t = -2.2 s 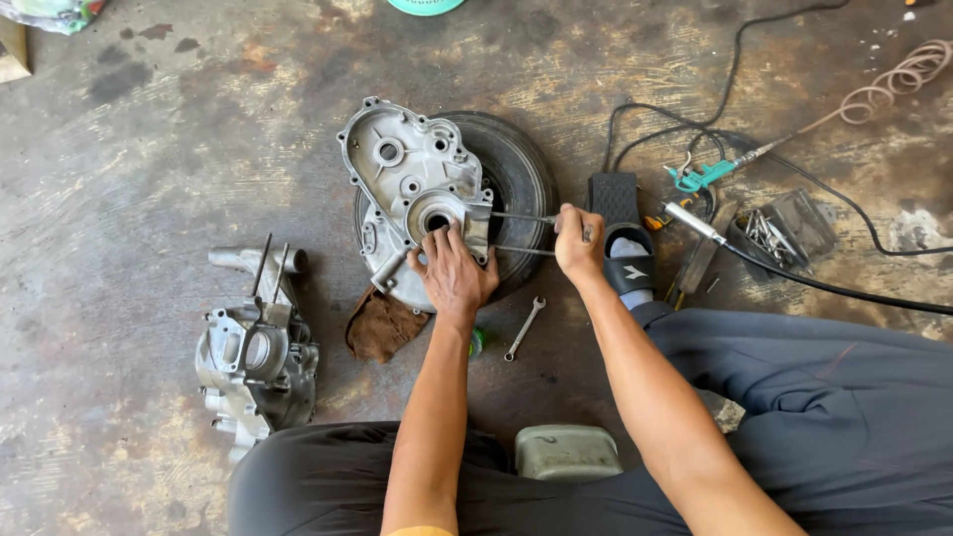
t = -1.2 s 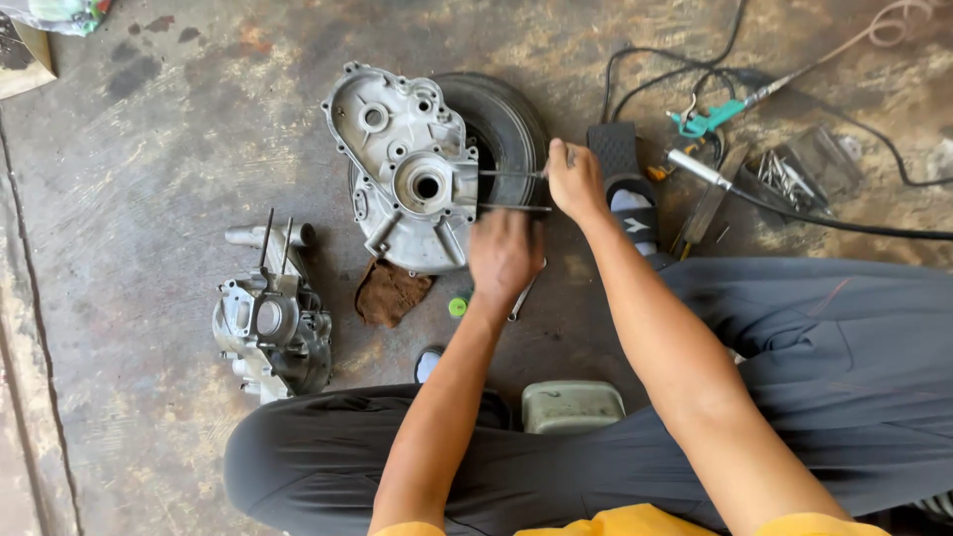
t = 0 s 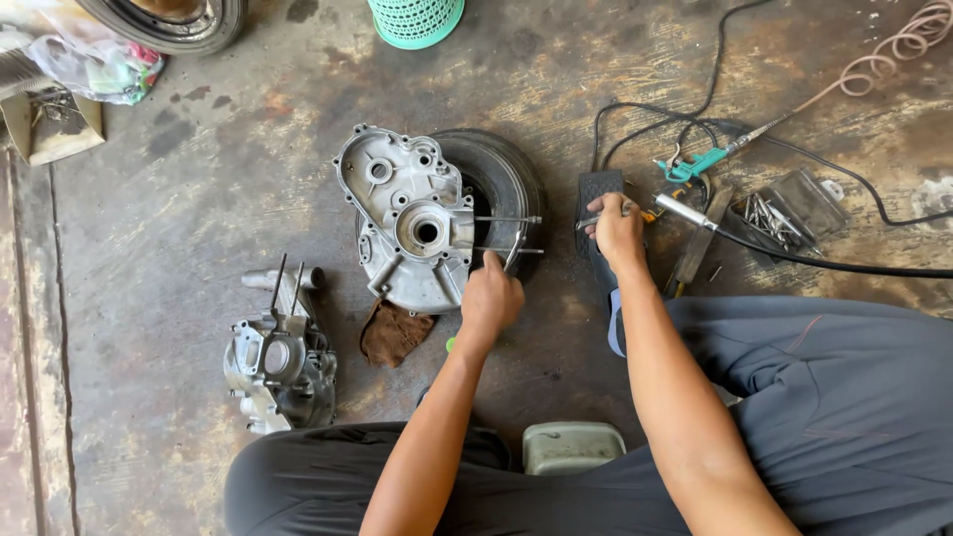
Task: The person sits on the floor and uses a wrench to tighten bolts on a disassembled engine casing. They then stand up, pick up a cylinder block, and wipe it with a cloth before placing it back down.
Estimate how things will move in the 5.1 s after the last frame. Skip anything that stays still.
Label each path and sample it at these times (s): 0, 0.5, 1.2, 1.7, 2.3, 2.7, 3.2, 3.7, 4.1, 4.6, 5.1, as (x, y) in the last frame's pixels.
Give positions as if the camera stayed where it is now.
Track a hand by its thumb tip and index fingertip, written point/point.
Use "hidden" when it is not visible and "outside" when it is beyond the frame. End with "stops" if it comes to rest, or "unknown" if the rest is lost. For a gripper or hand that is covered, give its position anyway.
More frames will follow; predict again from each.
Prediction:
silver combination wrench: (514, 252) (519, 240) (526, 240) (528, 234) (532, 233) (533, 230) (535, 233) (536, 232) (537, 233) (532, 237) (536, 244)
offset ring wrench: (599, 219) (589, 224) (579, 225) (569, 227) (582, 226) (577, 237) (566, 238) (560, 234) (553, 236) (543, 239) (548, 246)
left hand: (508, 281)/(497, 272) (514, 266)/(507, 258) (525, 263)/(519, 255) (530, 249)/(523, 246) (536, 246)/(536, 245) (538, 240)/(540, 239) (537, 242)/(539, 241) (538, 241)/(539, 240) (540, 245)/(539, 245) (533, 242)/(534, 256) (538, 252)/(537, 269)
right hand: (608, 199)/(588, 210) (587, 211)/(572, 218) (577, 225)/(574, 220) (569, 232)/(568, 224) (585, 225)/(588, 225) (585, 249)/(584, 245) (576, 255)/(579, 249) (565, 245)/(569, 241) (558, 250)/(550, 257) (550, 242)/(545, 265) (556, 254)/(552, 276)

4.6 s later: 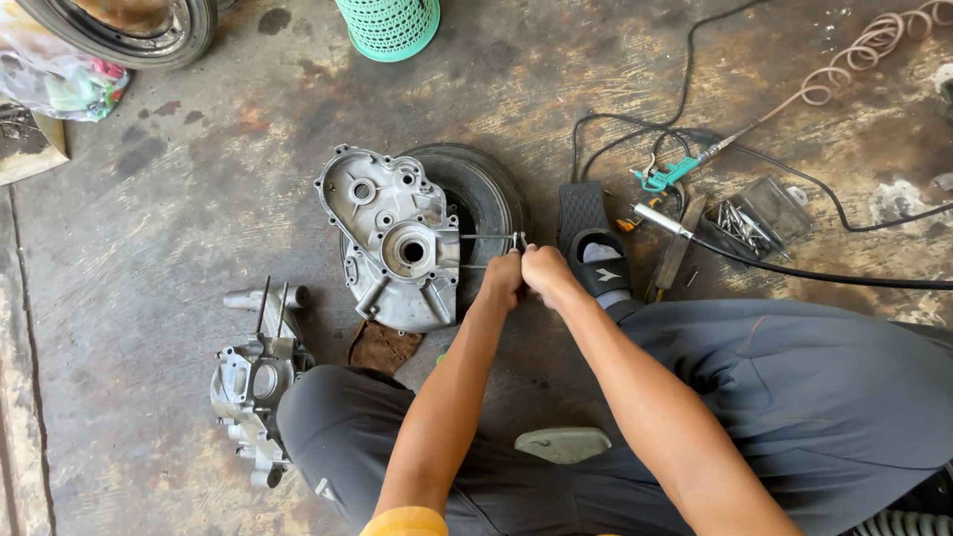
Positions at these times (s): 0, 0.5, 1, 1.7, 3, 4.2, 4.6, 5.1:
silver combination wrench: (515, 246) (519, 253) (519, 261) (520, 249) (468, 229) (474, 224) stops
offset ring wrench: (526, 246) (531, 253) (531, 262) (533, 255) (534, 220) stops
left hand: (516, 249)/(518, 262) (521, 259)/(521, 275) (522, 260)/(520, 278) (520, 254)/(529, 275) (470, 239)/(484, 247) (474, 235)/(486, 238) stops
right hand: (533, 249)/(529, 271) (540, 261)/(536, 282) (542, 269)/(535, 287) (540, 270)/(530, 289) (527, 221)/(525, 245) (521, 230)/(519, 239) (518, 232)/(517, 232) (524, 227)/(522, 242)

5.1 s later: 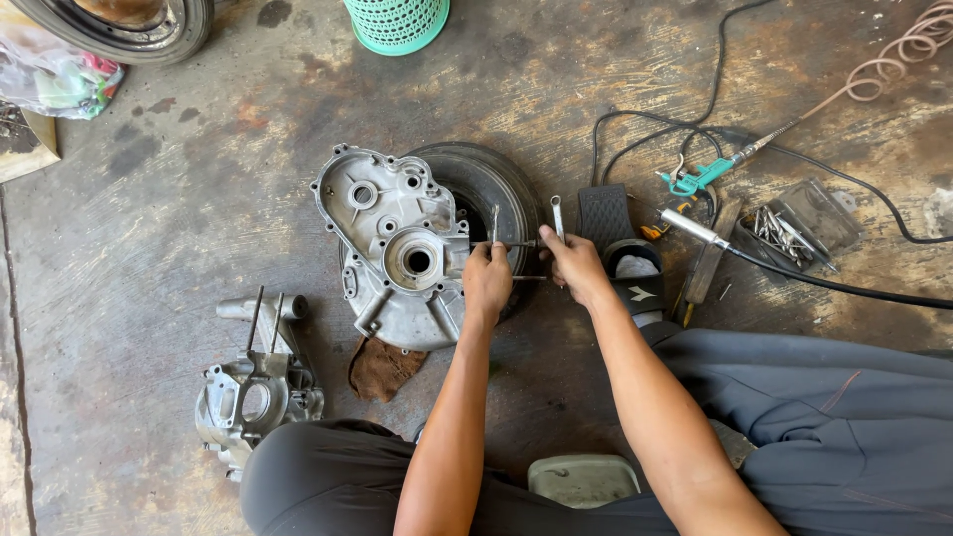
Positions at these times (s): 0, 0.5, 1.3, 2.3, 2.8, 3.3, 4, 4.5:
silver combination wrench: (494, 231) (495, 231) (487, 228) (461, 220) (437, 217) stops
left hand: (494, 245)/(506, 248) (495, 245)/(506, 249) (490, 242)/(502, 246) (467, 235)/(480, 239) (443, 230)/(458, 233) (455, 235)/(470, 234) (449, 233)/(466, 234) (449, 230)/(466, 230)
right hand: (548, 236)/(545, 251) (543, 239)/(542, 246) (546, 235)/(543, 248) (532, 239)/(540, 258) (534, 240)/(537, 243) (535, 255)/(539, 252) (535, 229)/(540, 244) (536, 244)/(533, 235)

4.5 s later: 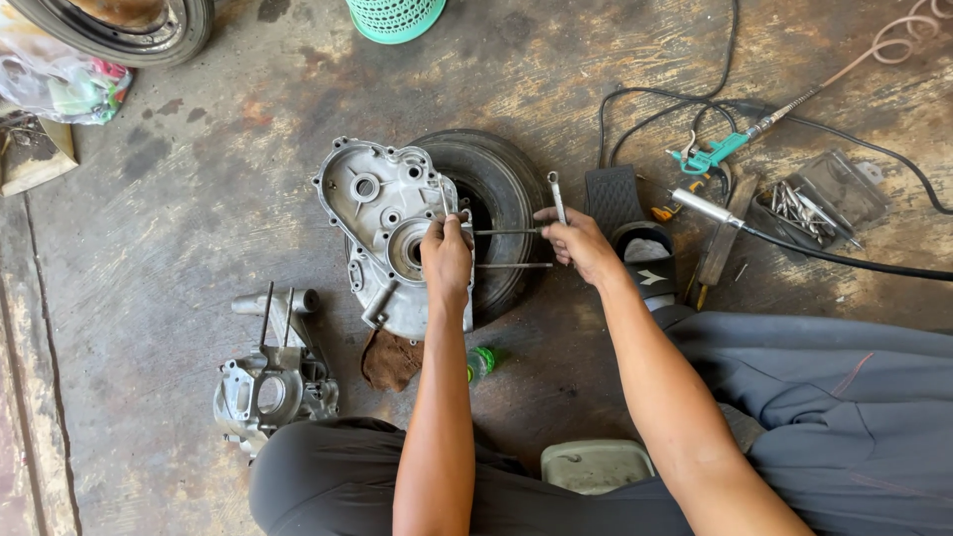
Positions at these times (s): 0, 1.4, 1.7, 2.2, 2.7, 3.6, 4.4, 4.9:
silver combination wrench: (445, 205) (446, 203) (449, 205) (454, 203) (456, 203) (469, 205) stops
left hand: (451, 218)/(469, 218) (452, 219)/(468, 219) (454, 218)/(471, 219) (457, 220)/(475, 219) (460, 220)/(478, 219) (472, 224)/(490, 225) stops
right hand: (542, 229)/(539, 219) (542, 220)/(546, 229) (546, 216)/(544, 236) (545, 213)/(549, 226) (540, 223)/(542, 234) (547, 210)/(550, 234) (544, 217)/(547, 241) (542, 224)/(544, 231)

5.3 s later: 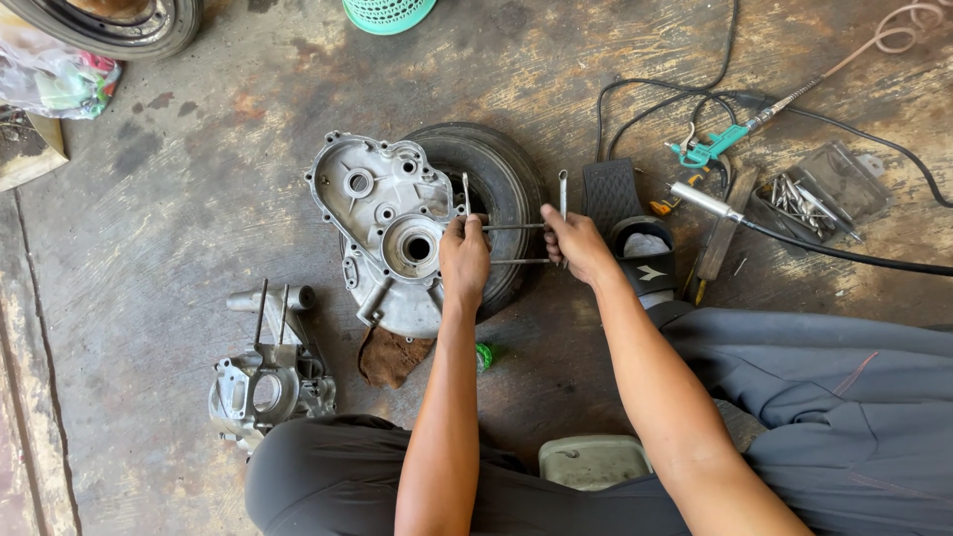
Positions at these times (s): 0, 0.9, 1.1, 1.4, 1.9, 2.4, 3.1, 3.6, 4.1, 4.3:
silver combination wrench: (466, 199) (540, 298) (542, 304) (556, 340) stops
offset ring wrench: (563, 205) (568, 279) stops
left hand: (468, 219)/(487, 220) (540, 317)/(533, 314) (545, 321)/(536, 318) (559, 332)/(549, 322) (457, 281)/(464, 286) (352, 289)/(453, 228) (492, 101)/(516, 114) outside unknown
right hand: (545, 208)/(546, 227) (574, 259)/(573, 272) (541, 295)/(553, 290) (572, 293)/(565, 290) (570, 219)/(569, 197) (495, 227)/(484, 206) (540, 64)/(539, 40) outside unknown

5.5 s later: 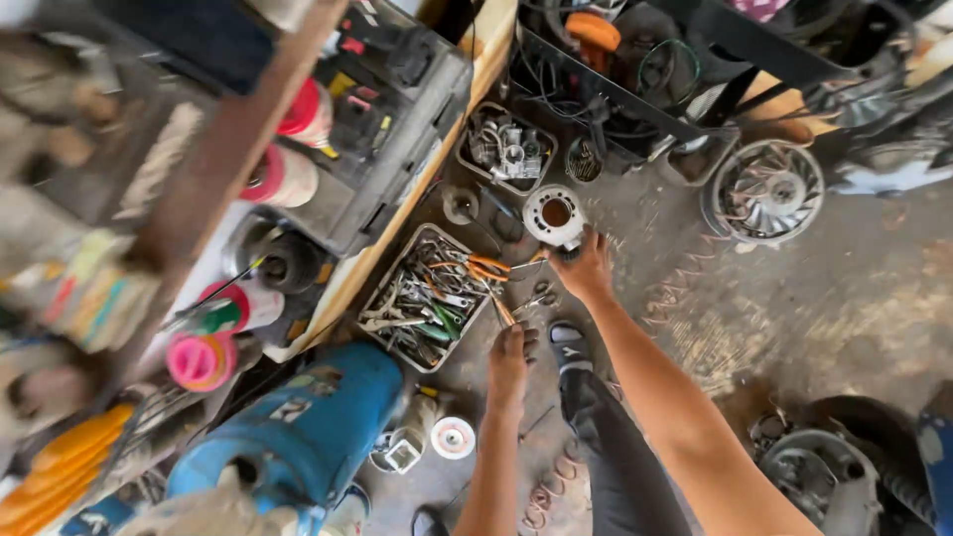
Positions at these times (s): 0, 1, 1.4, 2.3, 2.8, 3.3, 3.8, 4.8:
finned metal cylinder block: (554, 219) (556, 325) outside outside outside outside outside outside
left hand: (515, 329)/(526, 328) (477, 362)/(479, 328) outside/(407, 472) outside outside outside outside outside
right hand: (544, 253)/(584, 224) (587, 292)/(579, 286) (523, 400)/(508, 372) outside outside outside outside outside

